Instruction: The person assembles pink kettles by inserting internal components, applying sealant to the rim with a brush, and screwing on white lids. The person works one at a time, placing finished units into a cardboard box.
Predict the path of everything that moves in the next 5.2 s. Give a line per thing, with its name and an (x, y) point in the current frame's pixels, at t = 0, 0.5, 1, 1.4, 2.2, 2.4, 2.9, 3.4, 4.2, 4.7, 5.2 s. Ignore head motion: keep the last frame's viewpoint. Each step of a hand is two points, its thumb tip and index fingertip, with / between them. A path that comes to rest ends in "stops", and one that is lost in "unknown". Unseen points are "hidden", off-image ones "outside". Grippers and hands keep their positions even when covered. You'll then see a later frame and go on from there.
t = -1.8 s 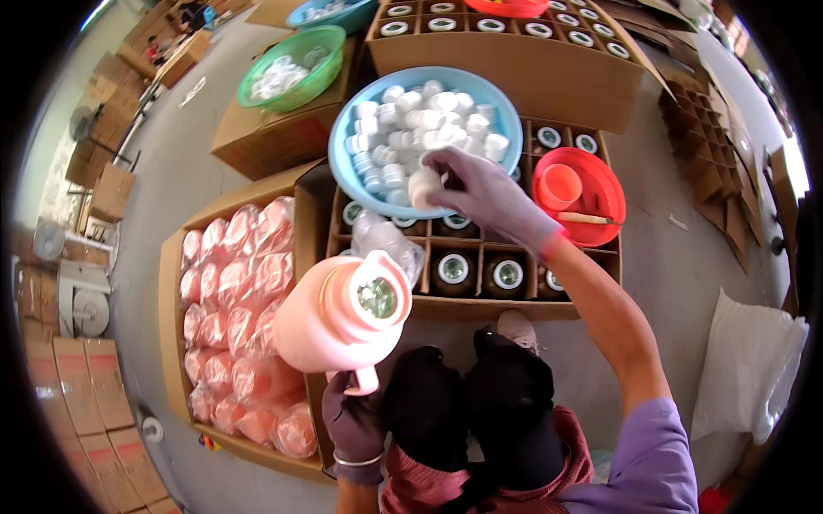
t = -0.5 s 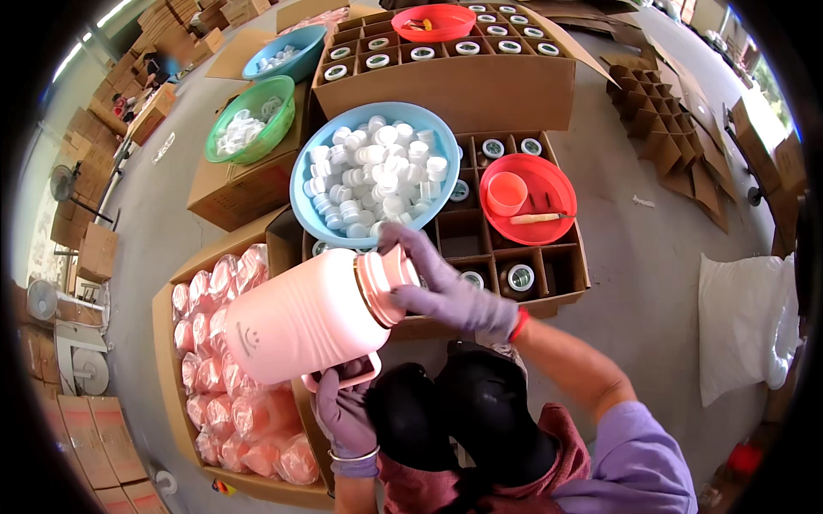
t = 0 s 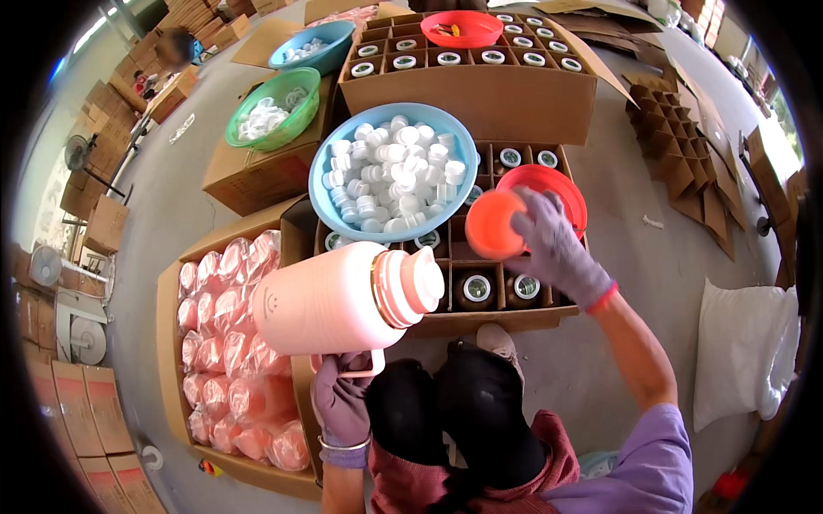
pink kettle with smiley logo: (337, 301) (342, 338) (310, 363) (455, 458) (467, 494) (467, 494) (467, 494) (467, 494) (463, 475) (312, 493) (266, 386)
pink cup lid: (495, 224) (495, 358) (443, 372) (462, 375) (449, 469) (449, 469) (449, 469) (449, 469) (472, 430) (252, 490) (252, 395)
clear plastic bag: (255, 439) (255, 439) (255, 439) (255, 439) (261, 446) (206, 442) (274, 336) (393, 328) (483, 454) (309, 499) (263, 386)
left hand: (324, 362)/(332, 334) (334, 409)/(317, 377) (320, 426)/(321, 408) (394, 459)/(403, 450) (251, 449)/(243, 454) (190, 430)/(183, 417) (202, 305)/(213, 246) (380, 376)/(377, 353) (405, 507)/(399, 478) (317, 500)/(318, 489) (278, 407)/(272, 401)
right hand: (505, 258)/(513, 224) (487, 330)/(475, 291) (520, 392)/(483, 312) (491, 327)/(445, 327) (458, 393)/(433, 372) (421, 387)/(396, 363) (334, 312)/(333, 307) (497, 330)/(502, 293) (532, 504)/(523, 498) (388, 485)/(365, 480) (348, 428)/(327, 416)

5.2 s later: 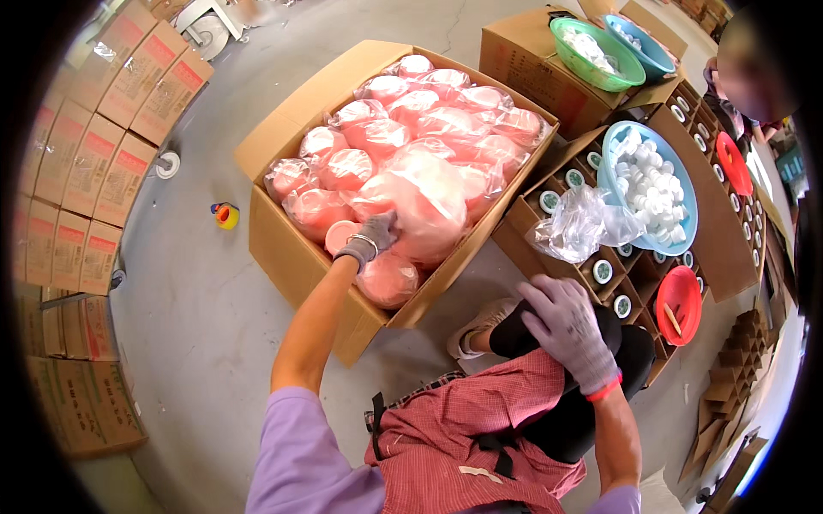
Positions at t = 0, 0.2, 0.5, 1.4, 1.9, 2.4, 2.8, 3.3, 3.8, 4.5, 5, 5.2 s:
pink kettle with smiley logo: (418, 206) (423, 222) stops
pink cup lid: (343, 239) (343, 239) (353, 223) (671, 281) (699, 302) stops
pink kettle with smiley logo: (374, 242) (374, 242) (374, 242) (344, 235) (312, 221) (507, 251) (592, 320) (727, 340) (658, 337) (647, 347) (660, 354) (663, 347)
small knife with wooden handle: (673, 320) (673, 320) (673, 320) (673, 320) (673, 320) (670, 317) (691, 324) (726, 380) (669, 428) (616, 441) (638, 456) (624, 451)
pink kettle base with black center: hidden hidden hidden hidden hidden (520, 303) (593, 370) hidden hidden hidden hidden hidden
left hand: (397, 230)/(396, 220) (362, 222)/(352, 204) (365, 228)/(341, 205) (351, 215)/(339, 229) (289, 184)/(271, 188) (454, 175)/(449, 125) (577, 245)/(574, 194) (665, 379)/(724, 288) (617, 395)/(663, 373) (605, 398)/(625, 377) (600, 415)/(620, 355) (608, 391)/(637, 350)
right hand: (534, 314)/(532, 290) (557, 332)/(559, 307) (546, 332)/(549, 309) (656, 295)/(660, 293) (681, 313)/(683, 310) (665, 319)/(669, 315) (674, 314)/(676, 319) (686, 387)/(713, 351) (626, 443)/(650, 409) (575, 453)/(584, 424) (610, 435)/(598, 431) (598, 433)/(575, 426)

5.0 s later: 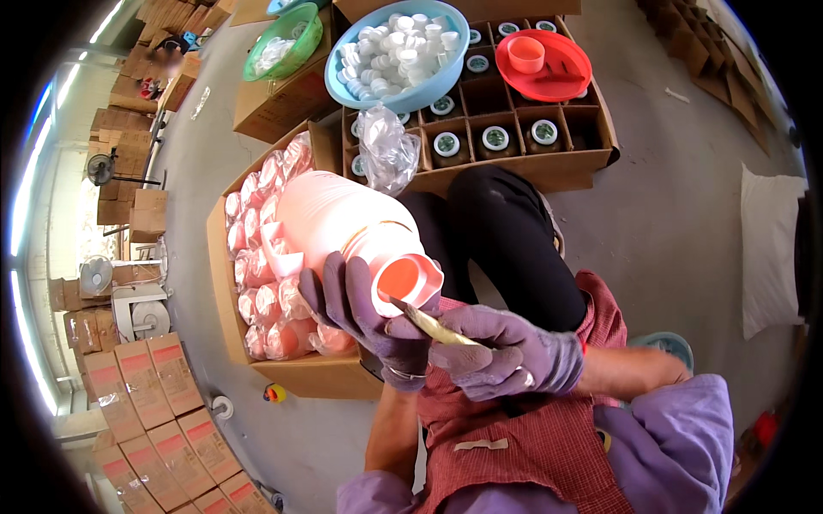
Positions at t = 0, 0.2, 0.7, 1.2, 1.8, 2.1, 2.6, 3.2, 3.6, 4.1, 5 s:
pink kettle with smiley logo: (350, 234) (345, 230) (344, 211) (343, 208) (343, 178) (359, 232) (413, 185) (477, 318) stops
small knife with wooden handle: (444, 334) (444, 335) (432, 297) (407, 279) (559, 67) (528, 72) stops
pink kettle base with black center: hidden hidden hidden hidden (432, 113) (460, 210) (481, 107) (456, 297) (452, 271) (358, 174) (462, 137)
left hand: (415, 315)/(357, 265) (420, 280)/(346, 254) (412, 250)/(351, 231) (414, 244)/(343, 225) (248, 273)/(234, 236) (292, 257)/(244, 240) (349, 291)/(327, 261) (342, 304)/(367, 265) (411, 347)/(399, 268) (375, 221)/(364, 188) (430, 209)/(425, 165)
right hand: (450, 318)/(402, 340) (447, 324)/(427, 336) (448, 302)/(422, 301) (428, 304)/(407, 274) (544, 81)/(542, 83) (539, 88)/(537, 85) (521, 174)/(499, 108) (533, 237)/(516, 213) (513, 297)/(499, 228) (402, 208)/(358, 138) (535, 145)/(528, 125)

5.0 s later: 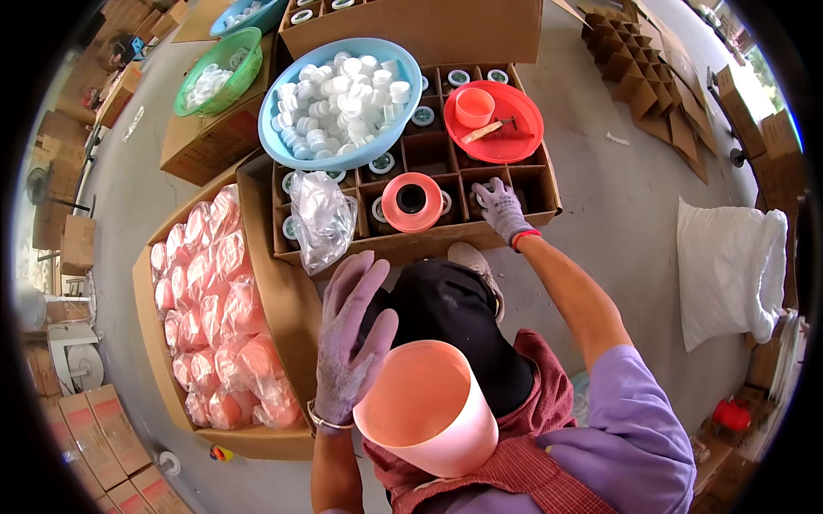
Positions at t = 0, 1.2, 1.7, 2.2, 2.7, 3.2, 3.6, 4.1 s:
pink kettle with smiley logo: (428, 409) (428, 409) (428, 409) (404, 450) (335, 418) (326, 398) (420, 414) (427, 425)
pink kettle base with black center: (411, 202) (411, 202) (411, 202) (411, 202) (411, 202) (411, 202) (411, 202) (376, 197)
silver glass vacuum liner: (486, 199) (345, 313) (375, 344) (392, 351) (405, 357) (415, 361) (407, 405) (426, 415)
left hand: (391, 315)/(385, 266) (284, 284)/(344, 236) (335, 326)/(337, 254) (357, 452)/(334, 419) (352, 431)/(330, 411) (319, 407)/(299, 388) (404, 435)/(386, 380) (322, 293)/(307, 250)
right hand: (480, 203)/(474, 182) (392, 336)/(347, 296) (512, 373)/(486, 334) (480, 475)/(458, 455) (381, 487)/(321, 428) (413, 452)/(400, 365) (466, 295)/(451, 269) (399, 221)/(381, 176)

